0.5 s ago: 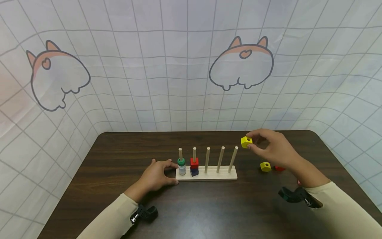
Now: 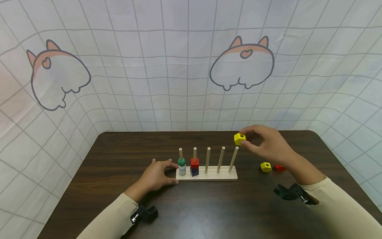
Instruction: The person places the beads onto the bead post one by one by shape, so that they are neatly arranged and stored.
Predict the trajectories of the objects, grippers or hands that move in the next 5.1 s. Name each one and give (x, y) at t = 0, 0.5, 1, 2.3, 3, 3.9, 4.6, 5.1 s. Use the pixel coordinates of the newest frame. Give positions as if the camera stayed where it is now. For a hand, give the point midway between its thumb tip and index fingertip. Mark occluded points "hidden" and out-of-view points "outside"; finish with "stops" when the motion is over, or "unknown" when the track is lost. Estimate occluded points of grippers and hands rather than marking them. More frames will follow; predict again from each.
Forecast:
yellow wooden bead: (239, 139) (229, 141) (219, 141) (208, 148) (208, 153) (207, 163) (206, 170) (206, 170)
right hand: (239, 139) (228, 140) (219, 141) (208, 147) (209, 148) (208, 156) (208, 161) (210, 161)

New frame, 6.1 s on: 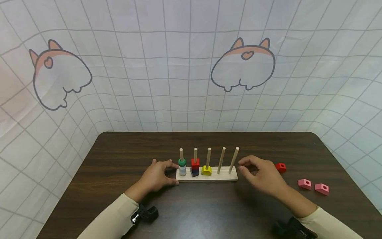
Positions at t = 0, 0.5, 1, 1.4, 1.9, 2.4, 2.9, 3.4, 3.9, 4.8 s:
yellow wooden bead: (266, 168) (266, 168) (266, 168) (266, 167) (262, 165) (257, 158) (253, 150) (248, 144) (240, 141) (223, 142)
right hand: (237, 165) (253, 162) (259, 164) (262, 165) (258, 163) (253, 156) (250, 150) (245, 144) (238, 141) (221, 142)

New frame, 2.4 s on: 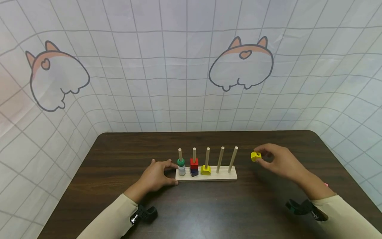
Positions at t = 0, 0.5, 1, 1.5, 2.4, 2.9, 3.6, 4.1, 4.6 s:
yellow wooden bead: (255, 157) (252, 149) (246, 143) (239, 141) (221, 141) (213, 142) (209, 147) (208, 152) (208, 153)
right hand: (252, 155) (249, 149) (244, 143) (236, 141) (220, 142) (212, 142) (207, 147) (206, 151) (208, 147)

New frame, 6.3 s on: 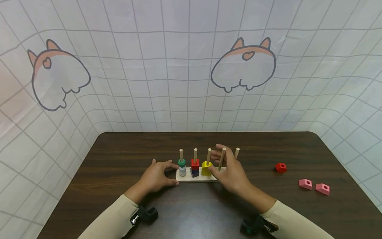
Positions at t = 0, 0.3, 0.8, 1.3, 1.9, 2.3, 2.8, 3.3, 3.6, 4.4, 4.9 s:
red wooden bead: (281, 168) (281, 168) (281, 168) (281, 168) (281, 168) (281, 168) (281, 167) (269, 160) (263, 155) (251, 144) (245, 140)
right hand: (212, 155) (217, 153) (233, 151) (254, 145) (266, 155) (272, 162) (273, 165) (264, 160) (257, 156) (247, 146) (241, 143)

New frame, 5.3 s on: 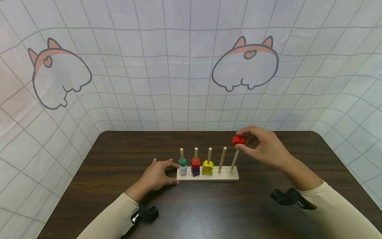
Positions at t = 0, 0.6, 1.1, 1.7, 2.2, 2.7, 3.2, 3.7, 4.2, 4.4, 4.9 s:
red wooden bead: (238, 141) (227, 141) (219, 143) (212, 145) (209, 149) (209, 153) (209, 153) (209, 160) stops
right hand: (235, 142) (223, 143) (216, 143) (209, 145) (207, 150) (207, 152) (210, 148) (211, 149) (212, 150) (215, 151) (228, 152)

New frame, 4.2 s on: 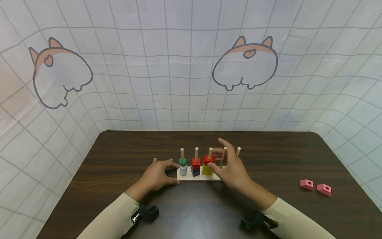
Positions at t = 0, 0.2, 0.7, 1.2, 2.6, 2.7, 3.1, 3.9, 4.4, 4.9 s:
pink wooden bead: (307, 184) (307, 184) (307, 184) (307, 184) (307, 184) (306, 183) (305, 183) (275, 166) (260, 154) (252, 146)
right hand: (212, 150) (215, 151) (228, 152) (248, 152) (294, 177) (296, 179) (297, 181) (269, 164) (255, 154) (249, 147)

